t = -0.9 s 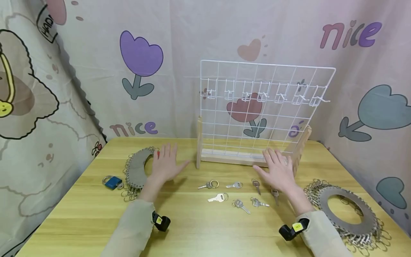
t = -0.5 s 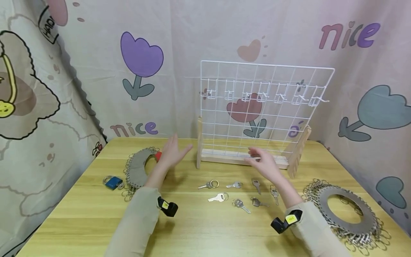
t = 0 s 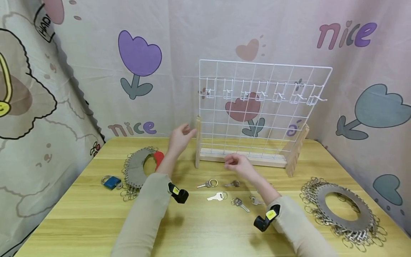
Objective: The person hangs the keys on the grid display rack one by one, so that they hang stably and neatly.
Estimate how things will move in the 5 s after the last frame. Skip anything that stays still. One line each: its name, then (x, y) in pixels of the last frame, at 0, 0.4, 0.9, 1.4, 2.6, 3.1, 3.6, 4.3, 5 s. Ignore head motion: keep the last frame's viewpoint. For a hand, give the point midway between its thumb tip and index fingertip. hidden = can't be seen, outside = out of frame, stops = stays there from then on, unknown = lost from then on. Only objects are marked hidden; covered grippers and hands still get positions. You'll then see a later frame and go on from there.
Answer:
silver key with ring: (207, 184) (207, 184) (208, 184) (208, 185) (227, 163) (228, 141) (214, 123) (207, 107) (208, 103)
left hand: (187, 126) (194, 124) stops
right hand: (221, 165) (211, 177) (208, 183) (210, 184) (224, 157) (226, 133) (212, 113) (204, 97) (207, 92)

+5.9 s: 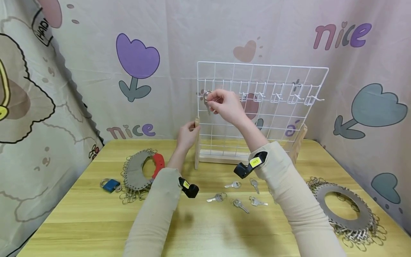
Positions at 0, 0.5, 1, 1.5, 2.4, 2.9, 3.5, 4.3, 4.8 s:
silver key with ring: (217, 198) (217, 198) (217, 198) (217, 198) (216, 198) (217, 198) (220, 196) (233, 177) (236, 159)
right hand: (203, 101) (215, 122) (225, 151) (226, 180) (219, 197) (221, 197) (222, 191) (228, 169) (232, 151)

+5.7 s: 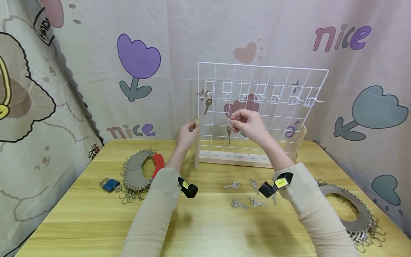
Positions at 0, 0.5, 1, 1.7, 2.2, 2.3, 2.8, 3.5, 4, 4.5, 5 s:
silver key with ring: (229, 132) (226, 113) (226, 111) (227, 108) (226, 107) (226, 107) (227, 107) (225, 103) stops
right hand: (226, 121) (223, 106) (225, 100) (226, 96) (226, 94) (226, 94) (227, 94) (234, 114) (242, 147) (238, 175) (230, 200)

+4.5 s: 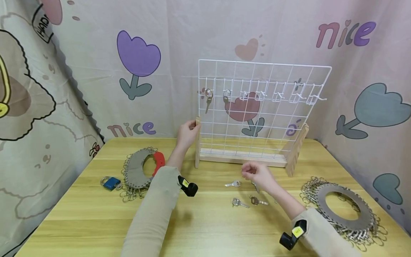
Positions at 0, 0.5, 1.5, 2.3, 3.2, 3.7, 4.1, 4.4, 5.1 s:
silver key with ring: (240, 203) (240, 203) (238, 203) (240, 172) (247, 127) (247, 108) (247, 105) stops
right hand: (239, 174) (231, 199) (229, 203) (239, 167) (245, 118) (246, 100) (247, 95) stops

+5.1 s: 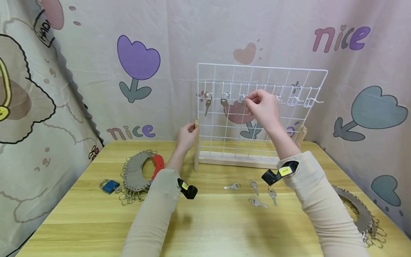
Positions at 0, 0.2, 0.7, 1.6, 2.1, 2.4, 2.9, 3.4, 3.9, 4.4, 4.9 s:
silver key with ring: (232, 186) (232, 186) (232, 186) (232, 186) (232, 186) (233, 187) (233, 184) (235, 183) (240, 182) (247, 174) (255, 155)
right hand: (244, 99) (245, 103) (246, 129) (246, 178) (238, 187) (236, 189) (236, 190) (239, 185) (241, 180) (244, 171) (253, 150)

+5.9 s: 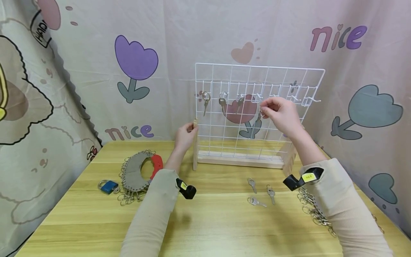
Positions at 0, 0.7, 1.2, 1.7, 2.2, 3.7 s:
silver key with ring: (259, 120) (260, 108) (260, 107) stops
right hand: (259, 107) (261, 98) (261, 96) (260, 101) (260, 125) (267, 190)

